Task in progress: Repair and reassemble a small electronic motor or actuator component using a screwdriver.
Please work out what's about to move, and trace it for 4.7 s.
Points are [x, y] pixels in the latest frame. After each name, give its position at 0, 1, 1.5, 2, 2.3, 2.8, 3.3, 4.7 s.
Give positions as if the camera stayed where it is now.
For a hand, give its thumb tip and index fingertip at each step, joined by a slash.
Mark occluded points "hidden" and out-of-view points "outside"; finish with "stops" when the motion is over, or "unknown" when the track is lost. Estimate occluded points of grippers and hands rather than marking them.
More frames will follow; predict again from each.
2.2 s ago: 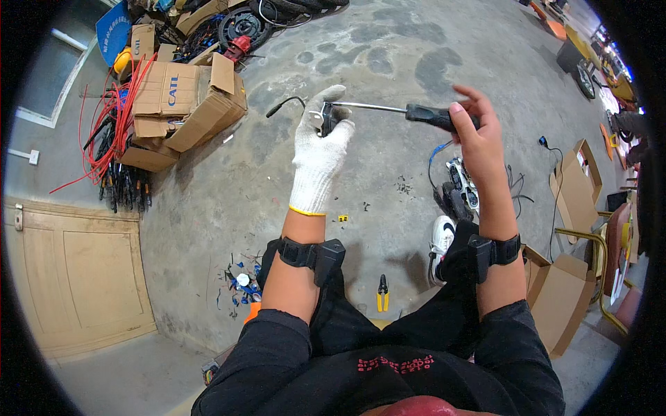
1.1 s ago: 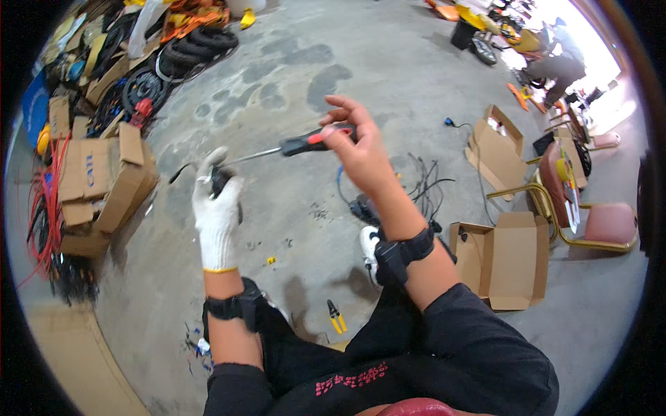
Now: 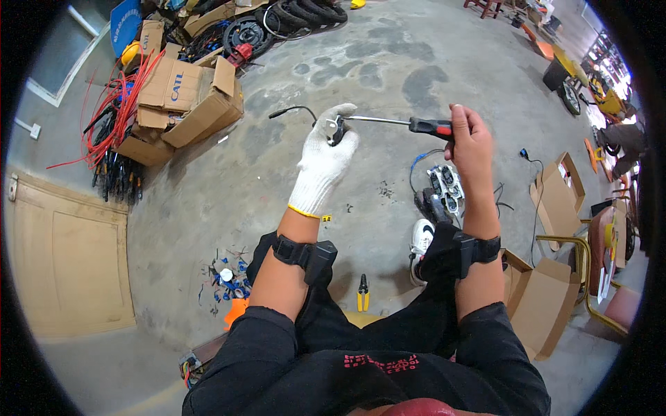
black and red handled screwdriver: [415, 125] [439, 106] [427, 110] [433, 112] [439, 113] [460, 126] [419, 136] [413, 212]
black oval electronic component with cable: [338, 131] [361, 113] [348, 116] [353, 118] [355, 115] [355, 121] [378, 131] [347, 129]
left hand: [354, 135]/[352, 111] [373, 105]/[369, 101] [361, 108]/[357, 102] [365, 108]/[360, 102] [368, 106]/[363, 100] [371, 110]/[364, 107] [394, 128]/[390, 117] [352, 118]/[345, 111]
right hand: [454, 107]/[450, 106] [482, 91]/[475, 89] [465, 96]/[462, 90] [475, 97]/[471, 90] [483, 99]/[478, 91] [507, 108]/[500, 111] [399, 122]/[400, 113] [409, 186]/[409, 186]

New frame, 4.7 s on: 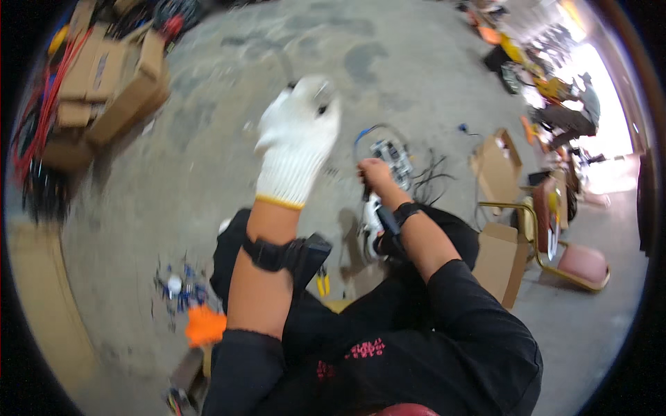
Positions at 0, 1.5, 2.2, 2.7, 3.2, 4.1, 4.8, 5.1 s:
black and red handled screwdriver: [366, 190] [394, 154] [387, 177] [409, 103] [415, 88] [408, 90] [370, 102] [373, 98]
black oval electronic component with cable: [321, 108] [312, 128] [335, 125] [311, 117] [328, 125] [326, 116] [307, 110] [305, 113]
left hand: [328, 95]/[318, 87] [260, 69]/[324, 76] [280, 74]/[347, 76] [266, 61]/[325, 73] [287, 70]/[343, 84] [289, 65]/[340, 75] [295, 65]/[305, 81] [294, 67]/[305, 85]
right hand: [360, 164]/[359, 164] [376, 113]/[379, 119] [383, 123]/[382, 123] [444, 79]/[440, 70] [457, 75]/[455, 71] [448, 77]/[451, 73] [406, 93]/[398, 104] [411, 92]/[409, 85]

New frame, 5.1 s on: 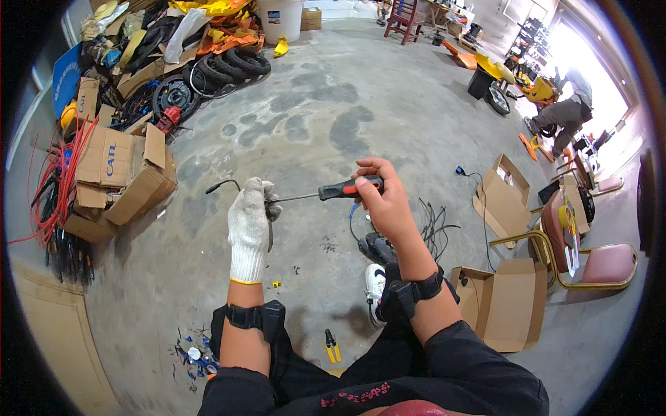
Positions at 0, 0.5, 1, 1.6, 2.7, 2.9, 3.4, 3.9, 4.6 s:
left hand: [251, 178]/[269, 189] [238, 178]/[262, 188] [240, 178]/[265, 187] [233, 177]/[258, 184] [262, 178]/[268, 184] [262, 183]/[266, 187] [245, 179]/[262, 184] stops
right hand: [359, 178]/[361, 167] [355, 185]/[355, 167] [357, 178]/[357, 168] [346, 185]/[350, 174] [362, 174]/[363, 160] [359, 184]/[360, 161] [358, 181]/[361, 161] [361, 179]/[364, 161] [369, 174]/[370, 152]

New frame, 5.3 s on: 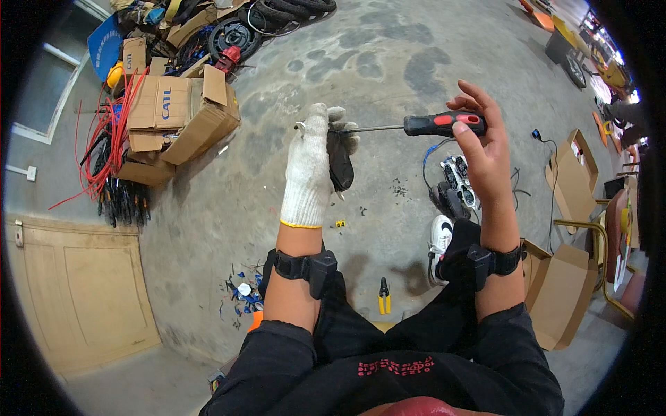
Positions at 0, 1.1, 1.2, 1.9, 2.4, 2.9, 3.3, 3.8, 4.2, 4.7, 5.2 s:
black and red handled screwdriver: [412, 126] [409, 126] [409, 126] [413, 131] [406, 134] [413, 132] [467, 141] [416, 158] stops
black oval electronic component with cable: [339, 160] [340, 159] [339, 159] [341, 161] [342, 161] [344, 161] [359, 167] [371, 167] [371, 170] stops
left hand: [315, 105]/[340, 116] [313, 107]/[339, 115] [312, 107]/[339, 114] [311, 108]/[342, 119] [309, 109]/[339, 119] [311, 107]/[343, 118] [326, 108]/[367, 122] [346, 110]/[388, 123] [347, 115]/[391, 126] [355, 117]/[395, 131] [358, 120]/[392, 136]
right hand: [459, 114]/[462, 83] [447, 128]/[454, 98] [446, 131]/[454, 97] [451, 131]/[460, 98] [443, 145]/[455, 103] [451, 133]/[462, 104] [516, 113]/[518, 108] [392, 160]/[396, 148] [393, 163]/[394, 152] [395, 163]/[396, 153] [398, 164]/[398, 156]

